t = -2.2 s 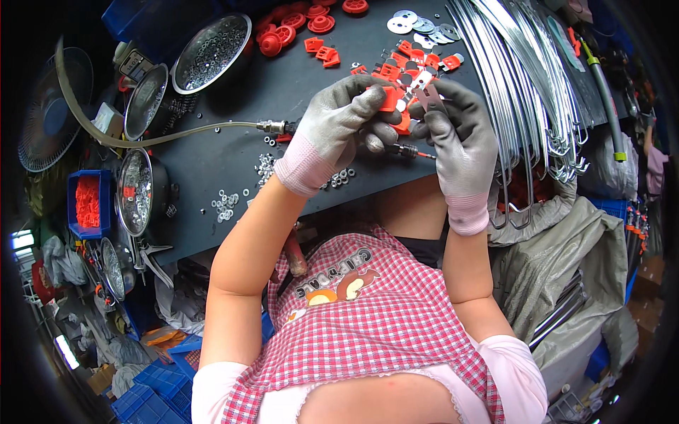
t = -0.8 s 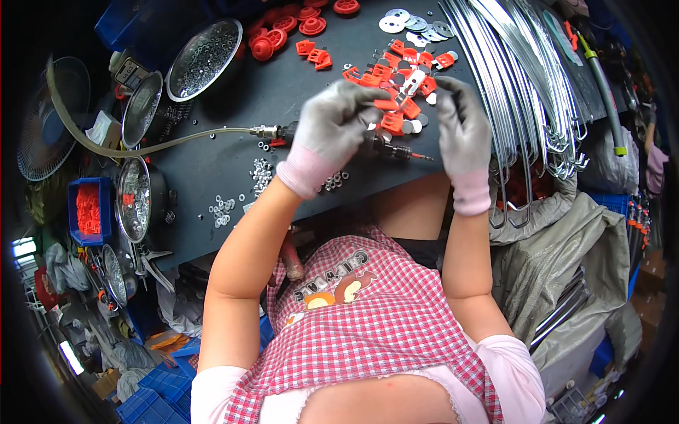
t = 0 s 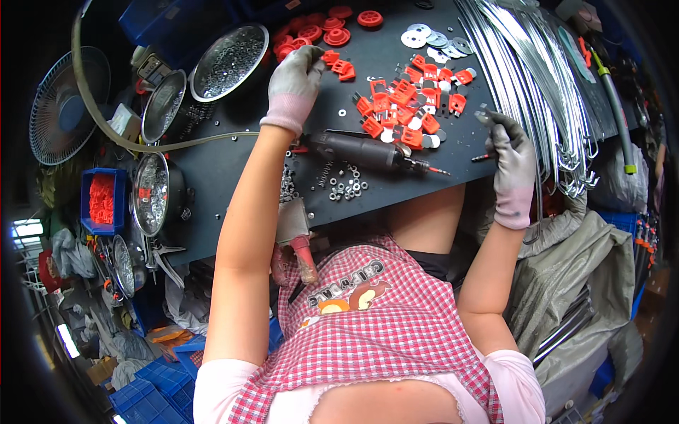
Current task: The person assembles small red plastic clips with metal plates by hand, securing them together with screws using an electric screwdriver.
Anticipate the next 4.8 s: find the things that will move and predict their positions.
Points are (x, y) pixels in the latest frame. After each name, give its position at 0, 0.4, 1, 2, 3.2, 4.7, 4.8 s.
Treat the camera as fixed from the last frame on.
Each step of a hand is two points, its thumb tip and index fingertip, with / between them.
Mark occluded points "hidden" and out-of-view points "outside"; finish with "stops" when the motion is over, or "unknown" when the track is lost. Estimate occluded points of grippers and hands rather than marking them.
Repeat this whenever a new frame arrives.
red plastic clip: hidden hidden (384, 103) (408, 133) hidden hidden hidden
slotted metal plate: (484, 117) (466, 114) (413, 99) hidden hidden hidden hidden
left hand: (323, 69)/(321, 56) (335, 73)/(339, 60) (385, 108)/(388, 91) (405, 138)/(402, 126) (393, 112)/(385, 87) (395, 110)/(384, 89) (385, 90)/(376, 74)
right hand: (492, 124)/(489, 116) (466, 125)/(455, 123) (432, 109)/(434, 96) (429, 135)/(435, 127) (419, 84)/(415, 68) (424, 97)/(433, 84) (425, 102)/(433, 90)

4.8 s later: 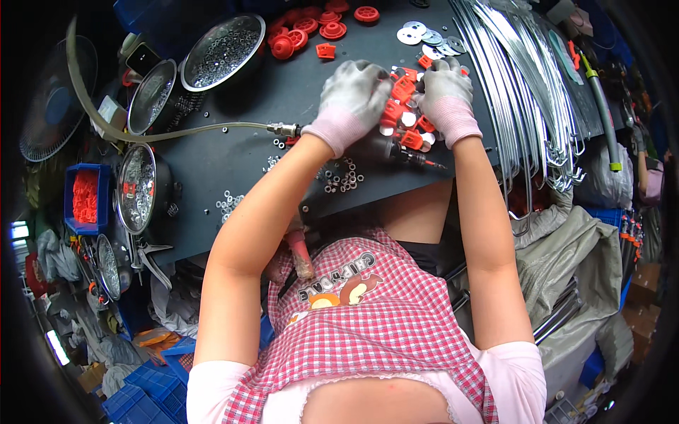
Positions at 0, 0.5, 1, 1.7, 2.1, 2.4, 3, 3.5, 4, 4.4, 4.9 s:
red plastic clip: (326, 51) (334, 46) (346, 57) (374, 84) (373, 87) (371, 90) hidden hidden hidden hidden hidden
red plastic clip: hidden hidden (322, 47) (322, 47) (322, 47) (322, 47) hidden hidden hidden hidden (304, 68)
left hand: (383, 84)/(374, 69) (334, 51)/(327, 41) (374, 87)/(376, 76) (382, 93)/(372, 61) (377, 93)/(367, 62) (376, 94)/(365, 66) (336, 49)/(331, 36) (335, 61)/(341, 55) (326, 60)/(332, 54) (330, 59)/(334, 54) (306, 53)/(312, 52)
right hand: (420, 98)/(428, 87) (416, 103)/(424, 92) (428, 84)/(441, 78) (421, 99)/(422, 88) (417, 102)/(419, 93) (412, 104)/(412, 98) (437, 107)/(450, 102) outside outside outside (379, 14)/(367, 20)

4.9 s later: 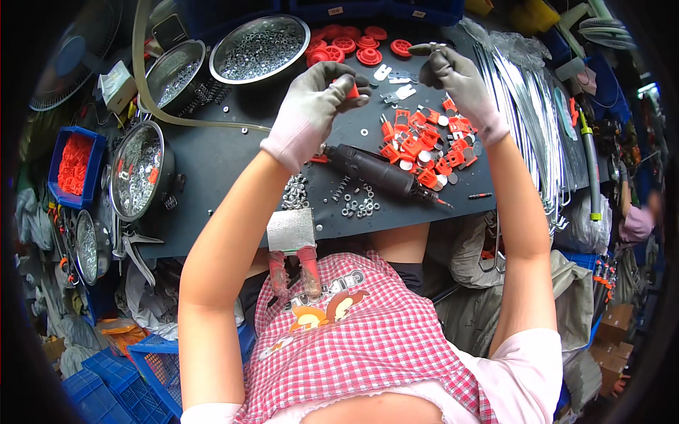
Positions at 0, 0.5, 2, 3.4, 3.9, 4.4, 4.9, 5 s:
red plastic clip: (349, 90) (360, 148) (381, 167) hidden hidden hidden hidden hidden
slotted metal plate: (436, 47) (440, 175) (402, 169) hidden hidden hidden hidden hidden
slotted metal plate: hidden hidden hidden hidden (411, 79) (421, 105) (419, 166) (428, 167)
red plastic clip: hidden hidden hidden hidden hidden (407, 31) (483, 47) (483, 47)
left hand: (351, 75)/(354, 75) (339, 132)/(365, 124) (381, 167)/(373, 132) (94, 170)/(89, 169) (47, 149)/(45, 148) (324, 108)/(329, 92) (319, 102)/(326, 64) (319, 100)/(334, 68)
right hand: (425, 55)/(409, 56) (437, 187)/(417, 151) (412, 180)/(415, 177) (412, 81)/(416, 70) (414, 84)/(416, 76) (427, 110)/(423, 107) (410, 162)/(410, 144) (414, 165)/(415, 148)

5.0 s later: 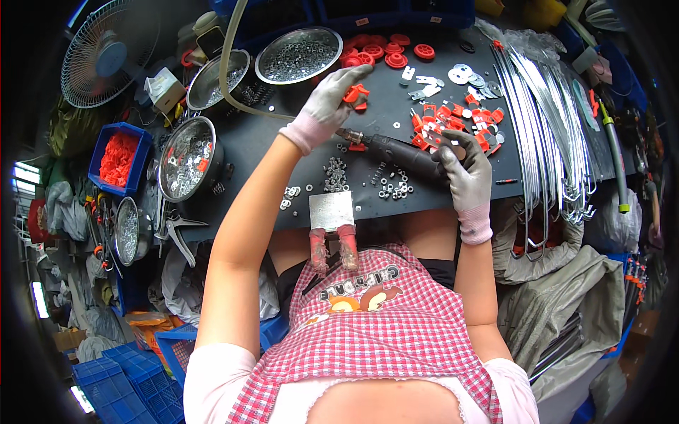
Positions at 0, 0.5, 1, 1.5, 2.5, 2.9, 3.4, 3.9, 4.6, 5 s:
red plastic clip: hidden (393, 152) (407, 186) hidden hidden hidden hidden hidden hidden hidden
slotted metal plate: (454, 151) (405, 150) hidden hidden hidden hidden hidden hidden hidden hidden
red plastic clip: hidden hidden hidden hidden (369, 100) (390, 118) hidden hidden hidden hidden
slotted metal plate: hidden hidden hidden hidden (393, 97) (404, 115) hidden hidden hidden hidden
red plastic clip: hidden (350, 93) (350, 93) (350, 93) (350, 93) (350, 93) (355, 91) (362, 88) (379, 103) (397, 128)
slotted metal plate: hidden hidden hidden hidden hidden (428, 90) (428, 90) (419, 92) (404, 97) (423, 128)
left hand: (355, 97)/(366, 69) (385, 162)/(402, 161) (402, 193)/(413, 196) (414, 148)/(422, 115) (366, 98)/(369, 98) (389, 114)/(392, 115) (351, 96)/(353, 79) (347, 78)/(357, 81) (370, 99)/(373, 101) (388, 120)/(388, 119)
right hand: (441, 149)/(441, 135) (421, 161)/(415, 149) (421, 193)/(421, 176) (460, 137)/(464, 136) (403, 93)/(406, 91) (406, 121)/(413, 113) (466, 134)/(473, 133) (424, 95)/(419, 83) (423, 94)/(426, 86) (438, 130)/(438, 124)

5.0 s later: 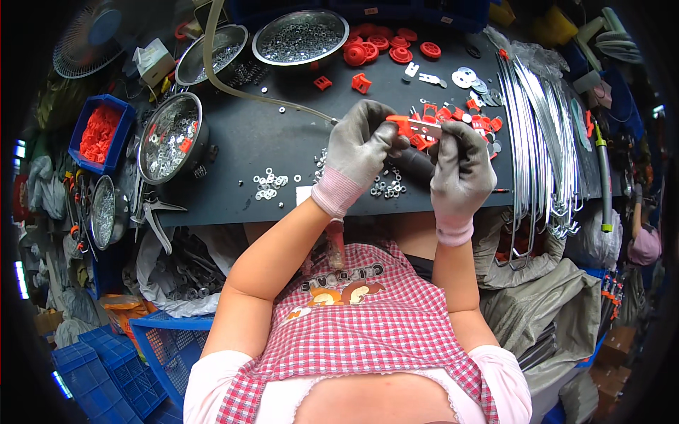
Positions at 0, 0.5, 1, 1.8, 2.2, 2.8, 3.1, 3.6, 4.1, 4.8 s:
red plastic clip: (401, 126) (432, 176) hidden hidden hidden hidden hidden hidden hidden hidden
red plastic clip: (361, 82) (361, 82) (361, 83) (383, 107) (386, 112) (388, 123) (435, 138) hidden hidden hidden
slotted metal plate: (430, 78) (430, 78) (430, 78) (424, 103) (412, 117) (409, 131) hidden hidden hidden hidden
red plastic clip: (371, 90) (371, 90) (371, 90) (371, 90) (371, 90) (371, 90) (371, 90) (371, 90) (377, 90) (377, 74)
left hand: (392, 117)/(391, 116) (425, 177)/(427, 168) (353, 85)/(363, 71) (368, 99)/(372, 93) (382, 113)/(373, 91) (388, 132)/(383, 111) (419, 165)/(435, 125) (331, 84)/(330, 78) (365, 94)/(367, 82) (384, 79)/(390, 77)
right hand: (445, 134)/(445, 128) (441, 179)/(448, 163) (471, 124)/(479, 122) (443, 110)/(436, 103) (429, 127)/(428, 118) (424, 142)/(424, 130) (434, 140)/(447, 132) (466, 100)/(478, 97) (400, 74)/(406, 63) (405, 72)/(415, 46)

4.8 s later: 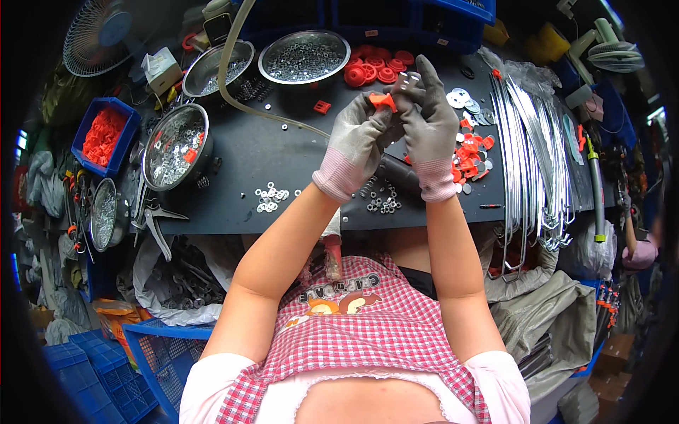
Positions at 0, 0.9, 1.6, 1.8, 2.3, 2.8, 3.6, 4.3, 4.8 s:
red plastic clip: (382, 102) (401, 121) hidden hidden hidden hidden hidden hidden hidden
slotted metal plate: (410, 83) (418, 125) hidden hidden hidden hidden hidden hidden hidden
red plastic clip: (321, 107) (321, 107) (321, 107) (322, 108) (323, 111) (343, 103) (336, 102) (338, 97) (345, 100)
slotted metal plate: hidden hidden hidden hidden hidden hidden hidden (395, 102) (370, 100)
left hand: (383, 101)/(388, 100) (397, 124)/(397, 123) (382, 138)/(390, 107) (319, 105)/(316, 101) (317, 130)/(314, 112) (333, 126)/(333, 104) (331, 122)/(329, 103) (334, 111)/(330, 99) (352, 113)/(343, 96)
right hand: (402, 95)/(412, 71) (433, 138)/(433, 131) (464, 141)/(465, 142) (454, 117)/(460, 120) (410, 34)/(414, 32) (428, 40)/(424, 34) (446, 18)/(453, 25) (400, 90)/(400, 87) (380, 107)/(386, 96)

